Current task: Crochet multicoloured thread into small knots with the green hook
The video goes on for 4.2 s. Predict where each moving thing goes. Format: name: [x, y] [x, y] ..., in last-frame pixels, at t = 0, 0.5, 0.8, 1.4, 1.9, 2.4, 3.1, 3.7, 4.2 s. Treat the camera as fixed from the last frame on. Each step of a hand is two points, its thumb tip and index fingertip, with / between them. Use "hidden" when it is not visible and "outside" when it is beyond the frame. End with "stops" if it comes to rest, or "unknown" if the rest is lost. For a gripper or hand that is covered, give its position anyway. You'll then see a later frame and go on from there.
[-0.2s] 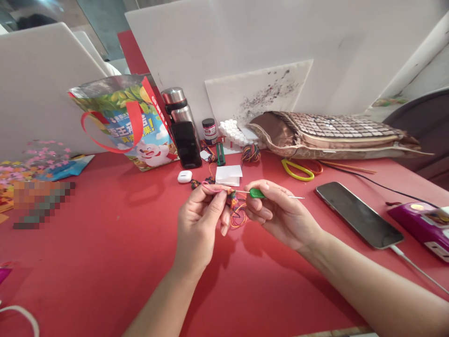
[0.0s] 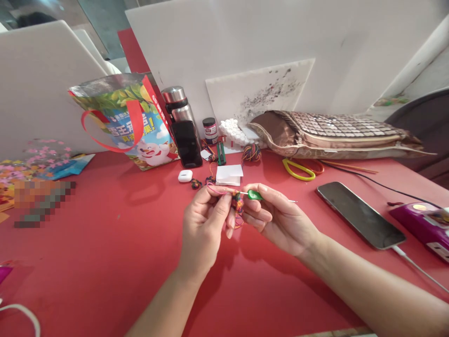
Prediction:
green-handled crochet hook: [256, 196] [252, 200] [251, 200] [262, 189] [264, 187] [256, 195] stops
multicoloured crochet piece with thread: [238, 203] [233, 210] [227, 209] [233, 190] [236, 191] [232, 200] [228, 200] [229, 197] [226, 191]
left hand: [231, 192]/[233, 198] [228, 189]/[226, 197] [229, 187]/[222, 194] [218, 183]/[219, 191] [225, 198]/[235, 196] [235, 191]/[229, 192] [227, 194]/[231, 195] [223, 194]/[226, 197] [222, 195]/[228, 182]
right hand: [257, 186]/[248, 193] [253, 191]/[245, 198] [251, 190]/[241, 197] [261, 180]/[252, 185] [264, 178]/[255, 183] [253, 185]/[248, 195] [252, 189]/[244, 195] stops

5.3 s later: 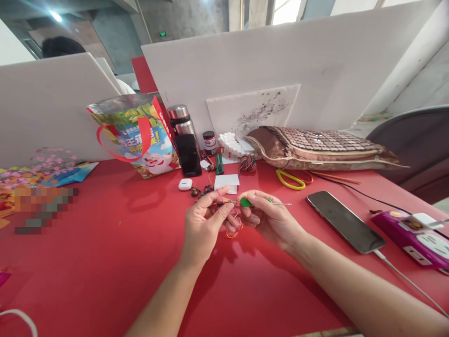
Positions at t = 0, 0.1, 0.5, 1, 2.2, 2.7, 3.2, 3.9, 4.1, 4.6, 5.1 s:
green-handled crochet hook: [250, 202] [251, 202] [254, 204] [269, 219] [261, 206] [262, 206] [264, 205] [264, 220] [257, 228] [251, 229] [249, 228]
multicoloured crochet piece with thread: [226, 203] [225, 203] [227, 204] [230, 209] [235, 208] [230, 207] [229, 205] [226, 205] stops
left hand: [234, 201]/[231, 189] [235, 202]/[231, 188] [237, 205]/[234, 192] [238, 208]/[236, 194] [235, 203]/[231, 204] [231, 200]/[228, 202] [227, 198]/[224, 202] [224, 196]/[220, 201] stops
right hand: [247, 194]/[241, 201] [249, 194]/[242, 200] [252, 196]/[245, 203] [248, 218]/[241, 212] [250, 197]/[239, 208] [255, 199]/[234, 201] [257, 200]/[234, 200] [247, 219]/[228, 204] [241, 228]/[224, 204] [238, 228]/[223, 201] [236, 229]/[221, 203]

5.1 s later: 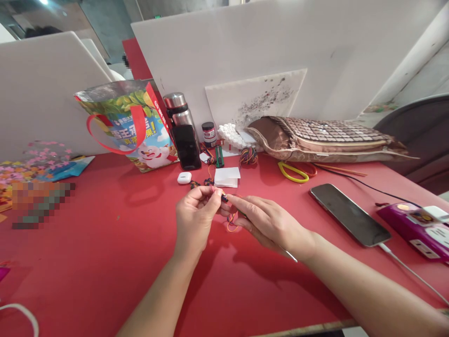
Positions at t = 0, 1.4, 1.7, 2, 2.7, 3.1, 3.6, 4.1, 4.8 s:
green-handled crochet hook: [251, 223] [267, 216] [266, 212] [266, 213] [254, 194] [253, 196] [251, 193] [253, 196] [264, 198]
multicoloured crochet piece with thread: [224, 198] [237, 201] [237, 201] [236, 202] [238, 201] [233, 200] [235, 199] [237, 199] [242, 215]
left hand: [224, 188]/[221, 194] [239, 201]/[217, 163] [238, 199]/[203, 162] [239, 199]/[200, 161] [238, 198]/[215, 167] [236, 195]/[212, 164] [236, 195]/[215, 168] [239, 199]/[216, 167] [245, 213]/[238, 176]
right hand: [236, 224]/[221, 197] [246, 210]/[237, 198] [246, 207]/[237, 197] [249, 209]/[238, 198] [254, 181]/[243, 188] [254, 190]/[240, 190] [253, 188]/[242, 187] [251, 191]/[241, 191] [260, 184]/[256, 200]

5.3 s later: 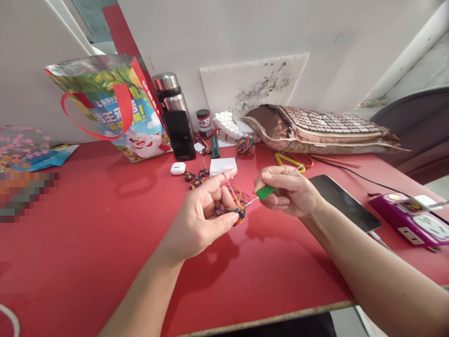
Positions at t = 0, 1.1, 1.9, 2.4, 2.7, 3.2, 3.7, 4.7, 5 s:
green-handled crochet hook: [266, 192] [259, 194] [263, 209] [268, 199] [270, 196] [269, 197] [262, 190] [252, 187] [253, 189]
multicoloured crochet piece with thread: [240, 213] [223, 195] [226, 193] [226, 193] [225, 193] [224, 194] [229, 196] [230, 188] [231, 189]
left hand: [243, 212]/[238, 169] [228, 190]/[219, 165] [229, 189]/[219, 153] [226, 193]/[227, 161] [226, 191]/[227, 162] [222, 191]/[234, 166] [232, 190]/[234, 175] [230, 185]/[214, 154] [234, 186]/[212, 152]
right hand: [261, 177]/[257, 191] [245, 194]/[238, 193] [249, 202]/[237, 205] [253, 189]/[256, 207] [252, 184]/[260, 207] [253, 187]/[259, 208] [253, 180]/[258, 192] [253, 178]/[241, 177] [247, 185]/[237, 183]

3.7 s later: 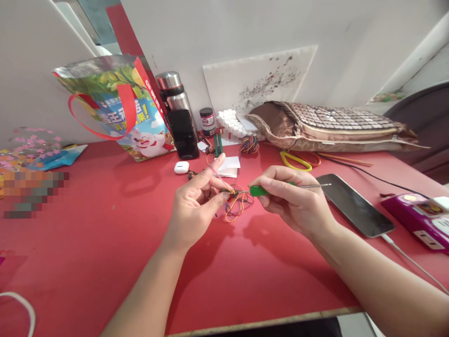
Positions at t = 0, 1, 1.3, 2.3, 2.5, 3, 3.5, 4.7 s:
green-handled crochet hook: [265, 190] [255, 186] [256, 189] [261, 194] [263, 193] [267, 192] [270, 192] [266, 188]
left hand: [235, 189]/[236, 175] [233, 184]/[217, 153] [237, 185]/[214, 151] [228, 190]/[217, 153] [227, 190]/[216, 152] [226, 191]/[217, 154] [226, 192]/[219, 154] [235, 191]/[224, 158]
right hand: [256, 179]/[261, 192] [256, 178]/[244, 176] [250, 184]/[240, 183] [263, 185]/[245, 186] [263, 183]/[249, 185] [265, 180]/[251, 187] [267, 179]/[256, 187] [266, 175]/[256, 184]

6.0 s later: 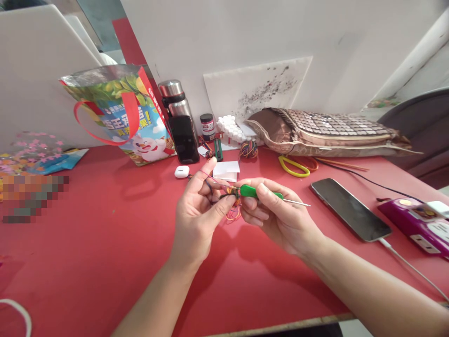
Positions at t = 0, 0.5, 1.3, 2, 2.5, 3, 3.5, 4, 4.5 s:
green-handled crochet hook: [255, 192] [255, 201] [257, 189] [251, 190] [259, 201] [253, 190] [257, 194] [254, 194] [257, 198]
multicoloured crochet piece with thread: [234, 195] [232, 200] [232, 190] [229, 189] [237, 194] [235, 195] [244, 203] [245, 202] [243, 209]
left hand: [238, 193]/[218, 159] [236, 194]/[219, 158] [240, 193]/[216, 159] [233, 190]/[216, 167] [248, 193]/[220, 166] [240, 194]/[228, 178] [240, 194]/[236, 173] [246, 199]/[233, 171] [240, 202]/[232, 172]
right hand: [256, 184]/[241, 187] [255, 196]/[245, 200] [257, 182]/[244, 180] [250, 182]/[239, 184] [245, 200]/[234, 188] [259, 178]/[239, 180] [249, 179]/[250, 189] [249, 185]/[251, 191] [251, 189]/[247, 198]

